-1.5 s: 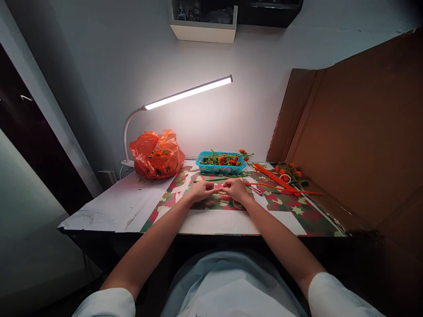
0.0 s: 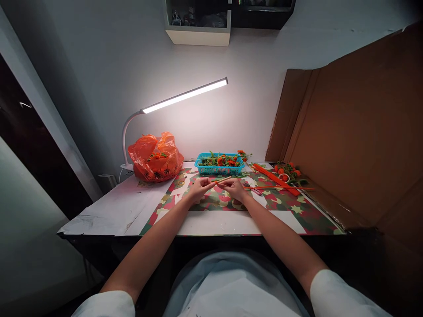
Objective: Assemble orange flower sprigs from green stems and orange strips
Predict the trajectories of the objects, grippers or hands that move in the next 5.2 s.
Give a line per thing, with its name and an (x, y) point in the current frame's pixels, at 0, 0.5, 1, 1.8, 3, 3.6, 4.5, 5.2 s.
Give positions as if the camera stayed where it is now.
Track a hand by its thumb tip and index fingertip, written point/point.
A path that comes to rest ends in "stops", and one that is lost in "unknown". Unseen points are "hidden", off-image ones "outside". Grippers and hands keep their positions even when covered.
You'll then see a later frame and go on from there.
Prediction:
orange strip: (217, 182) (218, 193) (218, 190) (218, 187) (221, 188) (219, 191) (214, 180) (219, 194)
left hand: (217, 183)/(209, 187) (218, 194)/(210, 196) (217, 192)/(210, 195) (217, 189)/(212, 193) (221, 188)/(212, 197) (221, 190)/(209, 197) (213, 179)/(209, 189) (221, 193)/(209, 198)
right hand: (217, 185)/(216, 187) (219, 194)/(221, 194) (218, 190)/(221, 191) (220, 185)/(222, 189) (222, 193)/(222, 193) (221, 190)/(223, 192) (218, 184)/(215, 185) (221, 192)/(226, 192)

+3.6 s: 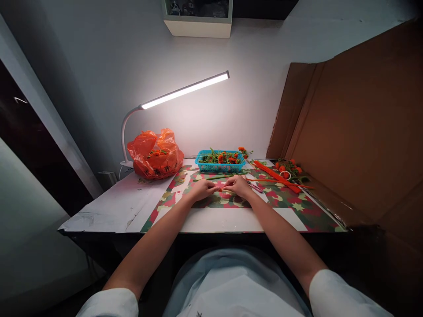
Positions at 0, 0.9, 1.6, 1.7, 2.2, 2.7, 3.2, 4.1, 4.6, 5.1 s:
orange strip: (220, 188) (215, 178) (220, 192) (220, 191) (220, 185) (217, 180) (218, 176) (220, 186) (219, 182) (218, 179)
left hand: (222, 188)/(210, 195) (214, 176)/(209, 187) (222, 191)/(209, 196) (222, 190)/(209, 195) (221, 184)/(210, 194) (216, 178)/(209, 189) (215, 175)/(211, 186) (221, 184)/(211, 193) (217, 179)/(211, 189) (214, 177)/(210, 187)
right hand: (221, 188)/(223, 189) (218, 181)/(216, 182) (222, 190)/(227, 189) (222, 188)/(227, 188) (222, 180)/(226, 185) (220, 183)/(219, 186) (221, 180)/(220, 182) (222, 182)/(223, 187) (222, 183)/(223, 185) (220, 182)/(219, 182)

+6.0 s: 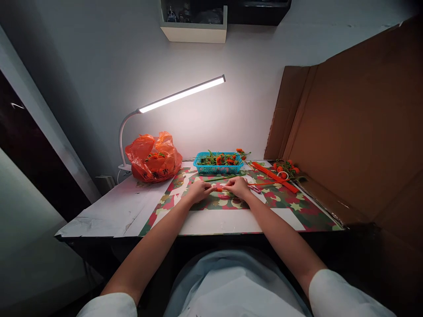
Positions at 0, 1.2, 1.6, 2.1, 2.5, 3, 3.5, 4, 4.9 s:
orange strip: (219, 188) (215, 179) (217, 185) (218, 192) (218, 191) (218, 188) (215, 181) (217, 184) (219, 193)
left hand: (217, 186)/(208, 195) (212, 178)/(207, 190) (215, 183)/(204, 192) (217, 191)/(204, 196) (217, 190)/(205, 196) (217, 186)/(207, 195) (214, 179)/(205, 190) (215, 184)/(204, 190) (218, 190)/(206, 196)

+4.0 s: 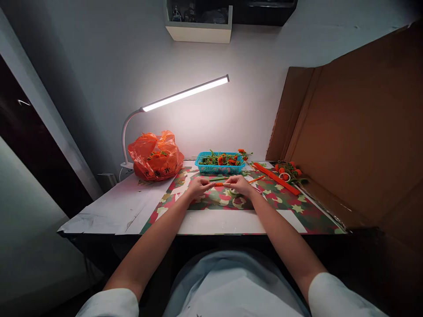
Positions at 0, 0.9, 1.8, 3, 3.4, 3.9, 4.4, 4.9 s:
orange strip: (219, 184) (220, 194) (219, 177) (221, 186) (220, 183) (220, 182) (219, 185) (218, 187)
right hand: (223, 186)/(225, 188) (223, 191)/(227, 194) (223, 176)/(223, 180) (227, 186)/(227, 189) (225, 186)/(226, 185) (224, 180)/(227, 183) (224, 185)/(224, 186) (225, 187)/(224, 188)

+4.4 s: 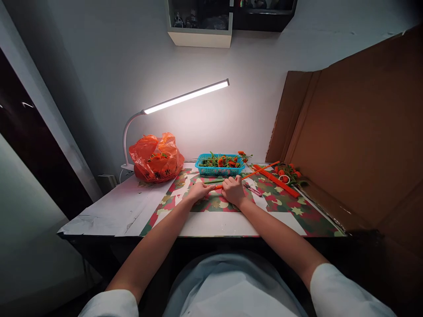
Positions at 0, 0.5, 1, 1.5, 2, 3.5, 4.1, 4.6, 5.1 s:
orange strip: (219, 187) (218, 189) (218, 188) (218, 186) (219, 179) (220, 186) (219, 183) (220, 175) (221, 178)
right hand: (224, 187)/(224, 188) (225, 189)/(224, 190) (224, 189)/(223, 190) (225, 187)/(224, 189) (224, 179)/(225, 183) (226, 189)/(228, 191) (226, 181)/(227, 187) (227, 175)/(228, 178) (227, 176)/(226, 175)

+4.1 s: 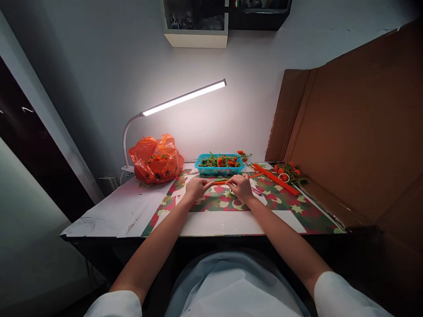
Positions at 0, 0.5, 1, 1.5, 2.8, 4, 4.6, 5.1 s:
left hand: (214, 180)/(204, 190) (214, 177)/(203, 187) (215, 178)/(203, 188) (218, 180)/(208, 191) (218, 185)/(206, 193) (217, 184)/(207, 194) (214, 179)/(204, 189) (219, 189)/(208, 196)
right hand: (226, 181)/(227, 186) (227, 175)/(228, 177) (227, 176)/(225, 175) (221, 180)/(222, 183) (223, 183)/(224, 186) (226, 183)/(227, 187) (223, 181)/(224, 185) (224, 189)/(226, 192)

